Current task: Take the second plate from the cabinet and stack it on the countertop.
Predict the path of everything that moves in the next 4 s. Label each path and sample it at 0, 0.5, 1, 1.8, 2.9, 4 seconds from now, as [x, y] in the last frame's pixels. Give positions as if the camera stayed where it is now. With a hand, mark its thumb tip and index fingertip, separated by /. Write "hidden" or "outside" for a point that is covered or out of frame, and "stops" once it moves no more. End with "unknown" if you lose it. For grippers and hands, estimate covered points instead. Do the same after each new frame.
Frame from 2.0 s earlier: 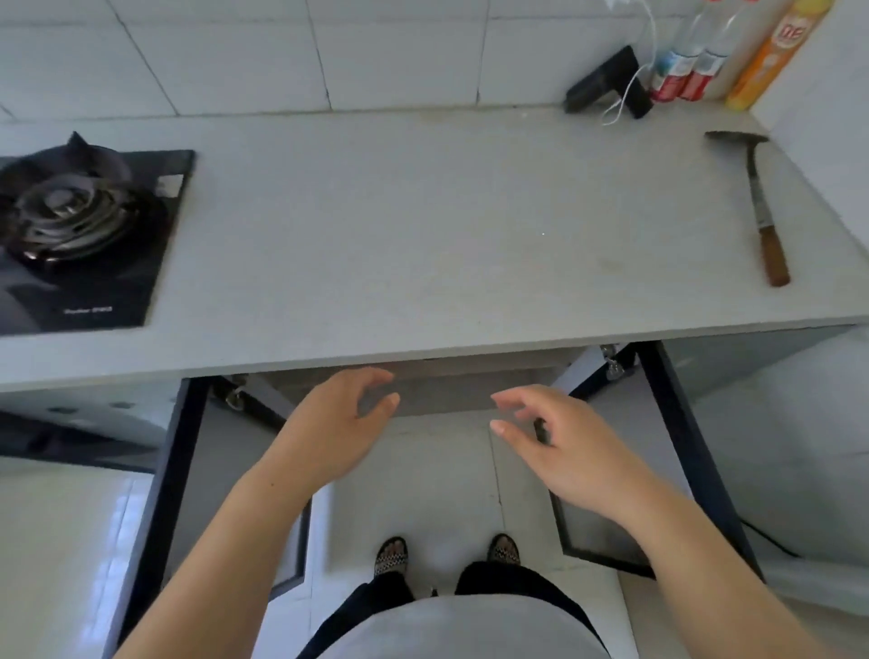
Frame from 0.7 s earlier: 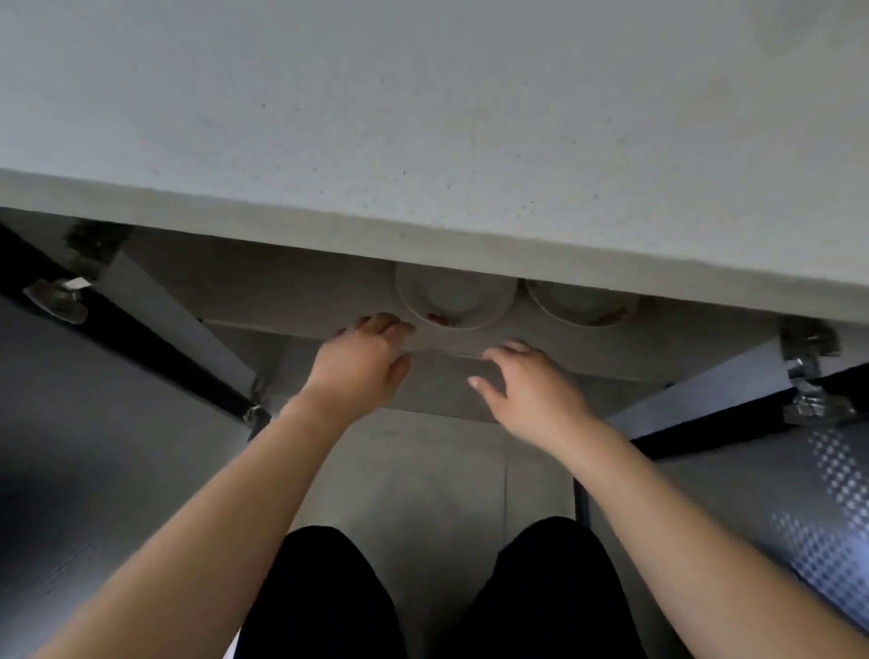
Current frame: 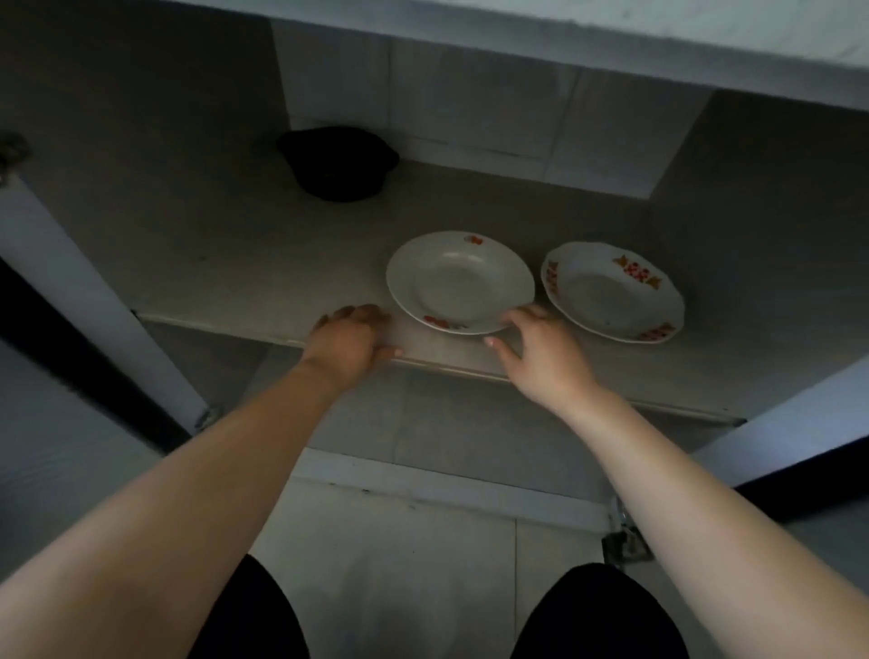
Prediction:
round white plate with red fruit print: [460, 281] [459, 280] [464, 292] [476, 320] [466, 341] [419, 398]
left hand: [397, 352]/[388, 315] [391, 357]/[389, 309] [393, 357]/[389, 309] [388, 310]/[380, 279] [410, 349]/[392, 318] [344, 414]/[327, 370]
right hand: [492, 336]/[502, 320] [461, 333]/[468, 330] [463, 353]/[466, 343] [479, 384]/[478, 370] [508, 358]/[532, 332] [474, 415]/[497, 366]

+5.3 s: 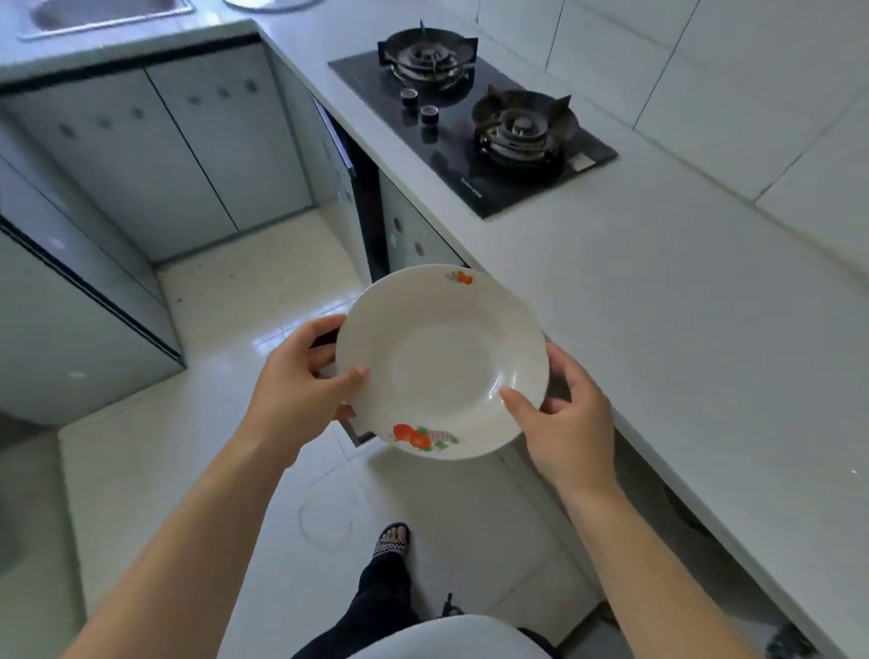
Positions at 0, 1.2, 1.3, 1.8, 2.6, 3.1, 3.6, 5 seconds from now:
round white plate with red fruit print: [443, 361] outside outside outside outside outside outside outside
left hand: [365, 372]/[355, 318] outside outside outside outside outside outside outside
right hand: [502, 392]/[538, 337] [5, 270]/[24, 203] outside/[5, 188] [67, 115]/[76, 75] outside outside outside outside

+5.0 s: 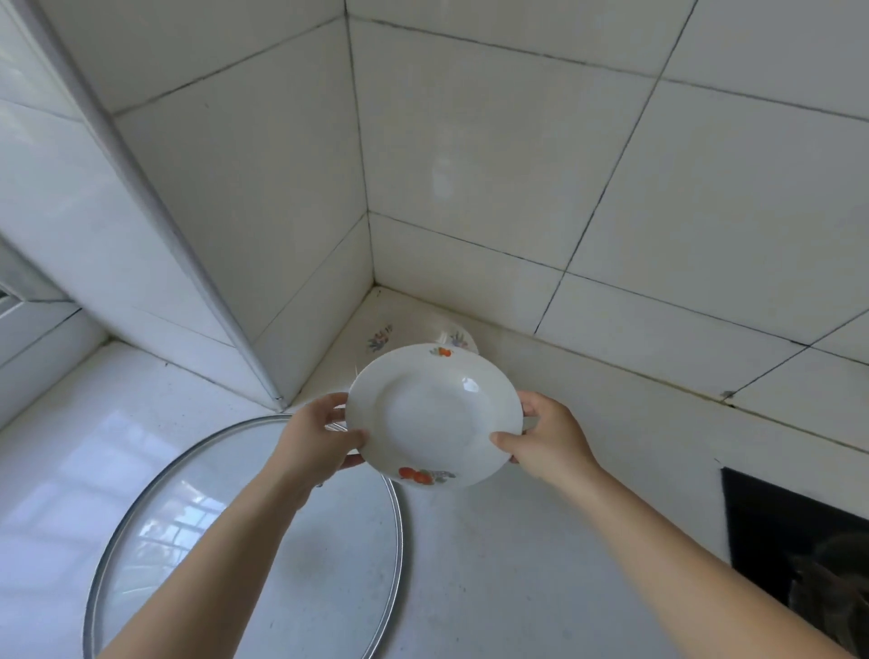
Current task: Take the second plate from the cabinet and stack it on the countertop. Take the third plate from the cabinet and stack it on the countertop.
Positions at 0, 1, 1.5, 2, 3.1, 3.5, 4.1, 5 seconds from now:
round white plate with red fruit print: [434, 416] [418, 378] [420, 367] [419, 357] [450, 382] [450, 382] [450, 382] hidden
left hand: [362, 437]/[364, 400] [362, 388]/[352, 366] [367, 387]/[354, 352] [366, 378]/[372, 346] [481, 508]/[471, 477] outside/[579, 635] outside unknown
right hand: [494, 434]/[499, 397] [461, 390]/[468, 367] [464, 379]/[476, 348] [464, 371]/[469, 341] [575, 535]/[575, 495] outside outside unknown

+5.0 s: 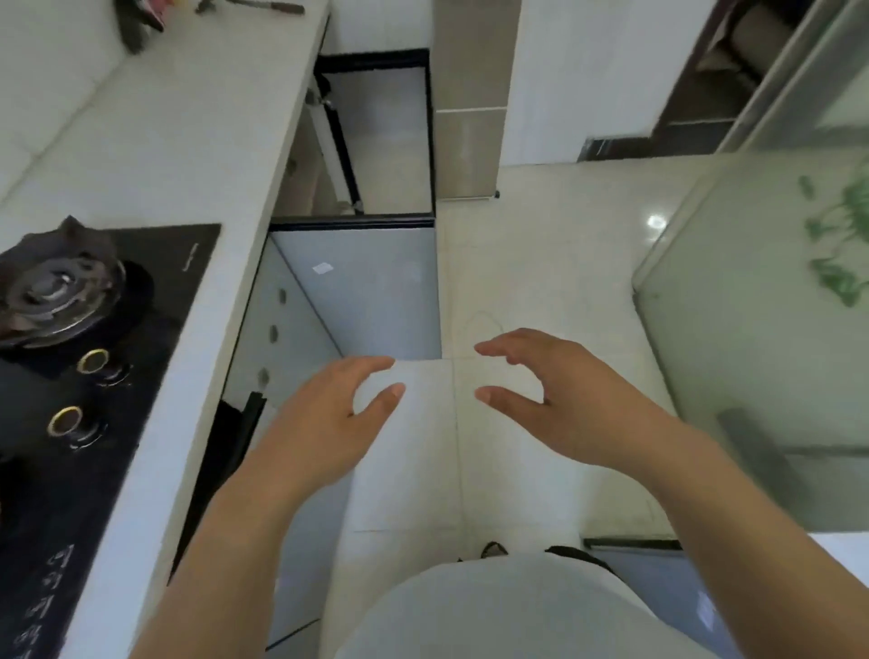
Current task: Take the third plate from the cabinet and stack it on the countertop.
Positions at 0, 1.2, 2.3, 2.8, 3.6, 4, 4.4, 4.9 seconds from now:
left hand: [399, 378]/[397, 345] [481, 56]/[483, 56] [408, 7]/[405, 9] outside [303, 6]/[295, 10] [314, 42]/[307, 46] [319, 108]/[310, 115] [304, 172]/[297, 176]
right hand: [476, 386]/[467, 341] [548, 33]/[549, 25] outside outside outside [320, 22]/[309, 31] [325, 90]/[316, 96] [315, 156]/[307, 158]

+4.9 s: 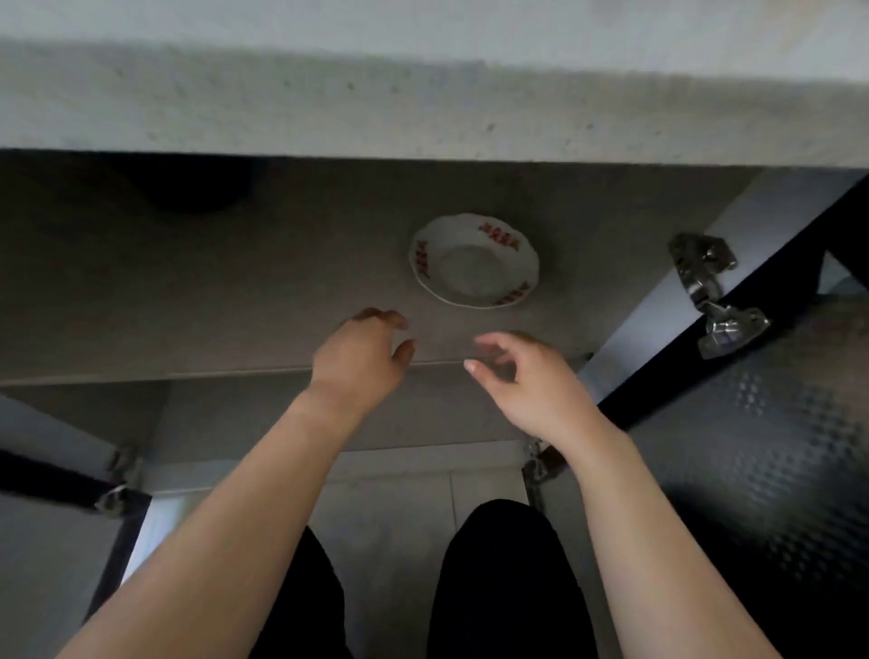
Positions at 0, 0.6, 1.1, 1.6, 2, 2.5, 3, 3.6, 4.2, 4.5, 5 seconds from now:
scalloped white plate with red characters and orange flowers: [474, 261] [474, 261] [473, 263] [478, 275] [483, 309] [485, 314] [490, 324] [475, 334] [434, 369] [405, 383] [329, 424]
left hand: [413, 336]/[407, 319] [395, 358]/[389, 328] [395, 355]/[391, 325] [397, 354]/[393, 323] [397, 355]/[395, 323] [402, 353]/[393, 328] [445, 332]/[436, 316] [431, 351]/[425, 330] [381, 391]/[368, 351] [345, 409]/[325, 365] [233, 462]/[223, 398]
right hand: [466, 356]/[470, 332] [482, 361]/[486, 341] [466, 310]/[474, 293] [476, 326]/[473, 323] [483, 365]/[483, 351] [484, 367]/[481, 360] [496, 383]/[490, 369] [521, 343]/[535, 327] [490, 382]/[502, 349] [467, 398]/[478, 359] [411, 440]/[422, 386]

